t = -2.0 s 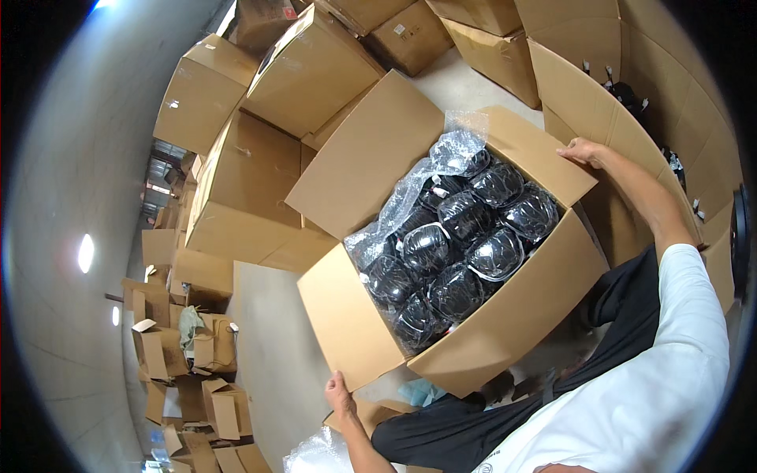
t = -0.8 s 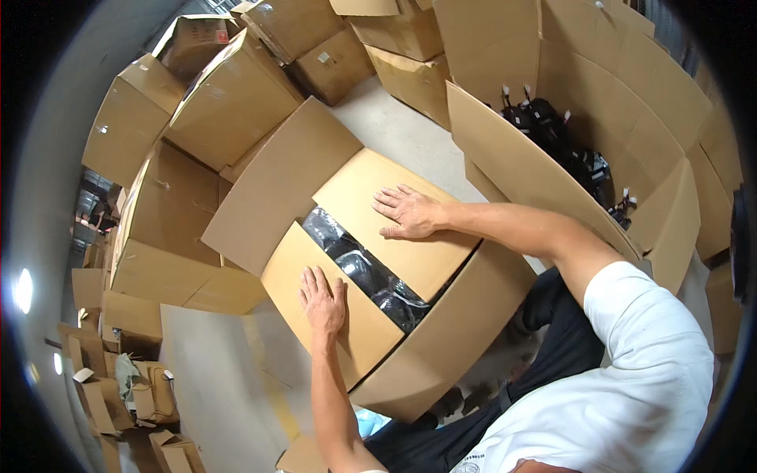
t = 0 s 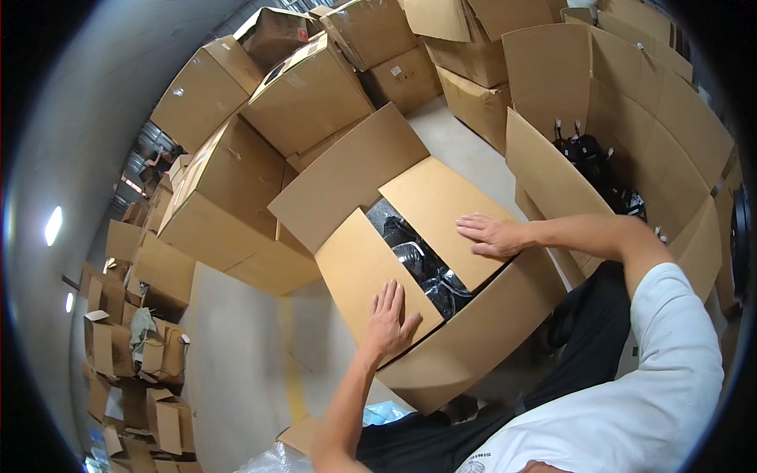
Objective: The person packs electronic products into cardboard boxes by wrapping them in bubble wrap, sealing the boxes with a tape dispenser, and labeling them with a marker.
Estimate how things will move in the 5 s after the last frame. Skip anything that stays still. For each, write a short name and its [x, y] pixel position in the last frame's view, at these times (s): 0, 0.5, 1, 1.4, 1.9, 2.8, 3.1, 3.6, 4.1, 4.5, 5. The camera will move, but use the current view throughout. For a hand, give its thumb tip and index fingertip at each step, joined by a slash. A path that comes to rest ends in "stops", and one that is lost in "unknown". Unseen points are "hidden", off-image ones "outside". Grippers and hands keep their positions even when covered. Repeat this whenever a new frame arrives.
cardboard box with white label: [416, 260] [414, 263] [420, 267] [409, 258] [411, 266] [414, 258] [409, 247] [413, 245] [415, 254] [419, 257] [425, 257]
left hand: [417, 315]/[396, 285] [399, 391]/[388, 344] [386, 370]/[388, 345] [378, 359]/[377, 346] [362, 331]/[322, 318] unknown
right hand: [474, 249]/[460, 227] [545, 259]/[516, 240] [542, 247]/[518, 235] [529, 235]/[521, 228] [492, 236]/[486, 193] [392, 234]/[395, 207] [393, 239]/[398, 205] [380, 243]/[394, 218] [386, 214]/[395, 204] [382, 198]/[394, 187] [387, 197]/[399, 186]

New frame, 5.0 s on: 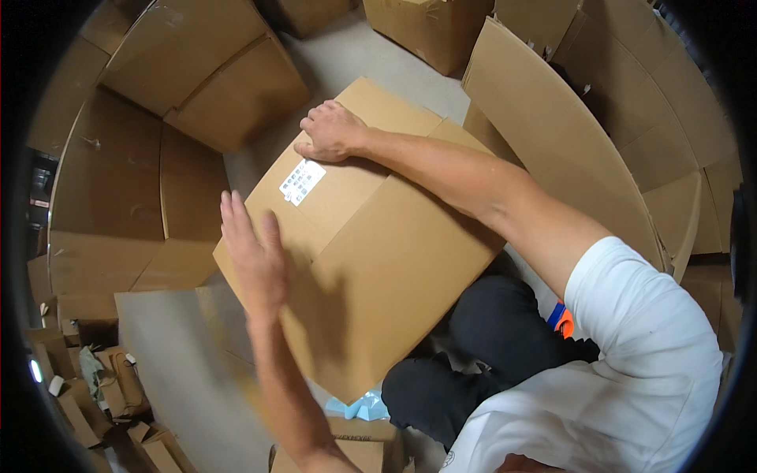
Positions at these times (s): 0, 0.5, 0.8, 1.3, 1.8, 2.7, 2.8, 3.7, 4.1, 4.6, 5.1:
cardboard box with white label: [361, 231] [363, 250] [357, 236] [355, 227] [354, 240] [355, 247] [355, 247] [348, 233] [352, 242] [357, 246] [356, 251]
black marker: hidden hidden hidden hidden hidden [292, 278] [288, 283] [383, 237] [475, 177] [472, 135] [263, 187]
left hand: [285, 219]/[256, 204] [309, 242]/[270, 230] [287, 260]/[255, 247] [269, 253]/[241, 243] [278, 284]/[263, 262] [257, 276]/[282, 261] [256, 279]/[279, 265] [267, 269]/[257, 271] [242, 300]/[247, 313] [258, 304]/[260, 317] [263, 305]/[266, 315]
right hand: [292, 153]/[306, 132] [347, 231]/[342, 179] [477, 294]/[474, 267] [560, 322]/[564, 325] [549, 334]/[543, 335] [297, 290]/[303, 279] [297, 293]/[302, 284] [391, 246]/[381, 232] [476, 181]/[476, 165] [479, 146]/[469, 130] [261, 174]/[253, 159]

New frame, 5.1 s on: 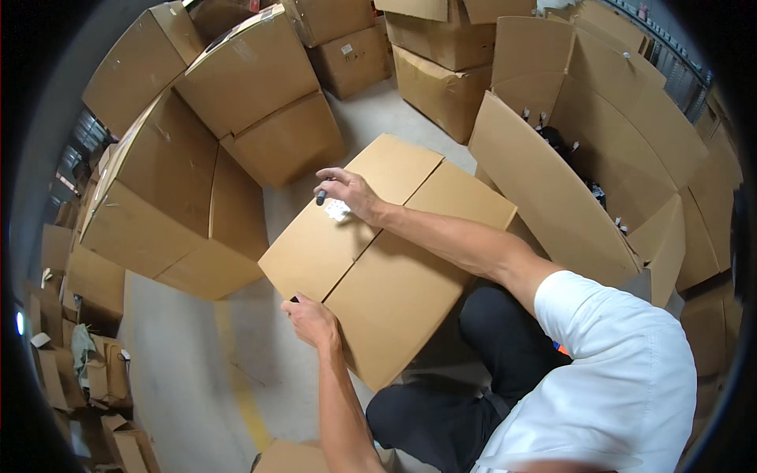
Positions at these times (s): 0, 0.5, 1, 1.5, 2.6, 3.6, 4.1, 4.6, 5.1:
black marker: [323, 195] [274, 270] [287, 234] [287, 238] [291, 238] [297, 231] [296, 230] [298, 226] [302, 224]
right hand: [325, 184]/[318, 174] [276, 275]/[266, 264] [279, 236]/[280, 234] [278, 247]/[282, 245] [284, 247]/[289, 246] [288, 237]/[292, 238] [287, 235]/[292, 237] [290, 232]/[293, 232] [293, 231]/[297, 228]

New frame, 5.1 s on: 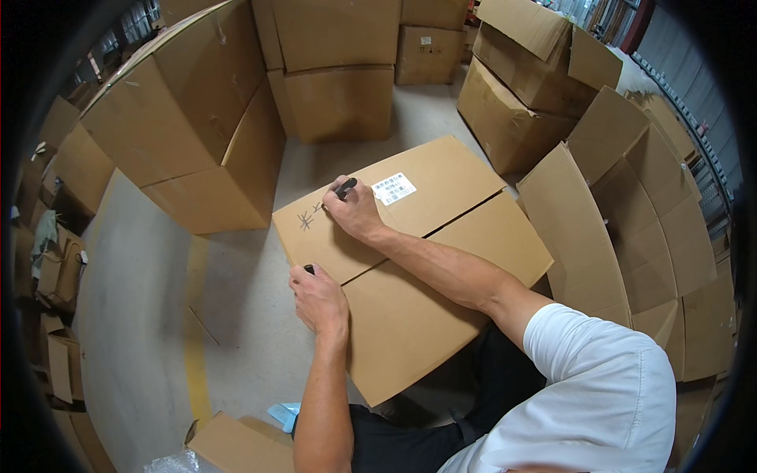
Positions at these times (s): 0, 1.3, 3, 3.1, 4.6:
black marker: [342, 190] [343, 214] [339, 239] [339, 237] [355, 230]
right hand: [330, 193]/[333, 192] [327, 220]/[327, 220] [331, 249]/[332, 248] [332, 250]/[332, 250] [345, 237]/[346, 235]

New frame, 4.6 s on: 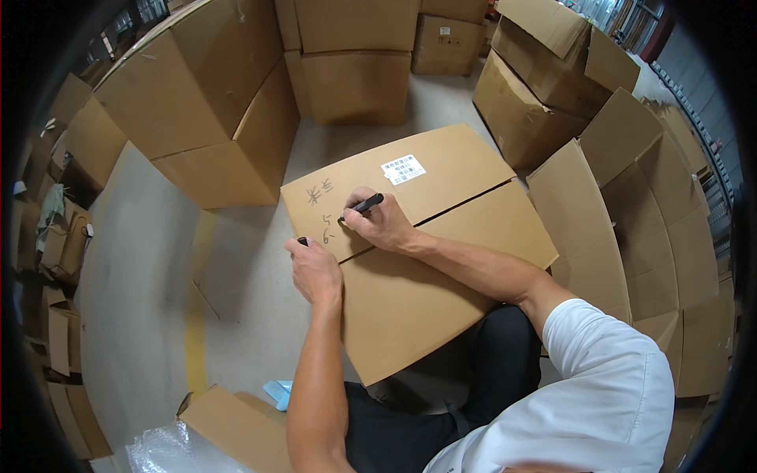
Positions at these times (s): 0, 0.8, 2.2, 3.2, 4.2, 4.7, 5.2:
cardboard box with white label: [418, 242] [421, 241] [419, 237] [423, 236] [423, 236] [423, 236] [435, 246]
black marker: [362, 207] [386, 163] [401, 175] [350, 233] [339, 219] [356, 227] [418, 211]
left hand: [310, 239]/[302, 248] [300, 241]/[290, 250] [312, 218]/[298, 219] [301, 209]/[327, 204] [308, 204]/[324, 213] [328, 203]/[344, 219] [275, 204]/[294, 208]
right hand: [352, 213]/[352, 212] [383, 164]/[383, 171] [409, 165]/[404, 177] [342, 247]/[334, 231] [361, 223]/[363, 220] [362, 238]/[367, 244] [432, 245]/[426, 251]

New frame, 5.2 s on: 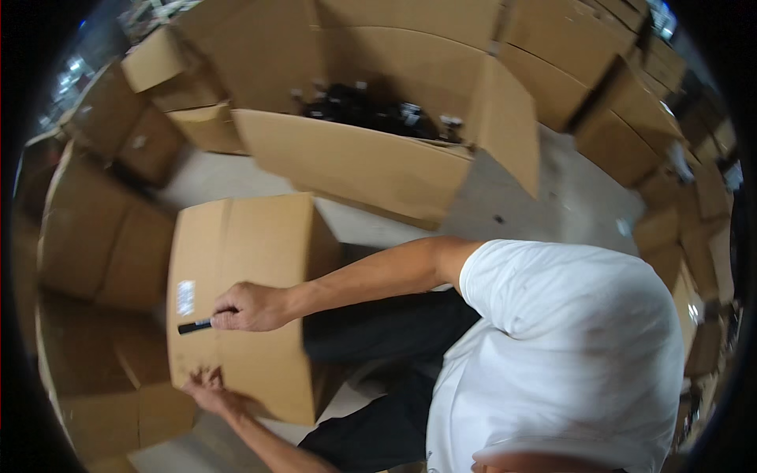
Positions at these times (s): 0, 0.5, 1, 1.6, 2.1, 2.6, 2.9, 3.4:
cardboard box with white label: [251, 305] [249, 304] [244, 295] [246, 305] [237, 312] [223, 317] stops
black marker: [201, 324] [455, 262] [441, 237] hidden hidden hidden hidden hidden
blue and orange tape dispenser: [461, 269] [461, 269] [464, 263] [411, 236] [183, 310] [185, 316] [169, 303] [144, 315]
left hand: [178, 403]/[186, 389] [191, 370]/[191, 368] [200, 362]/[202, 358] [241, 348]/[210, 350] [232, 347]/[214, 344] [166, 325]/[178, 319] [158, 307]/[166, 310] [186, 311]/[188, 316]
right hand: [210, 349]/[221, 345] [462, 263]/[461, 261] [455, 285]/[466, 284] [426, 243]/[427, 244] [192, 295]/[208, 298] [200, 300]/[212, 309] [186, 288]/[200, 293] [170, 304]/[195, 298]

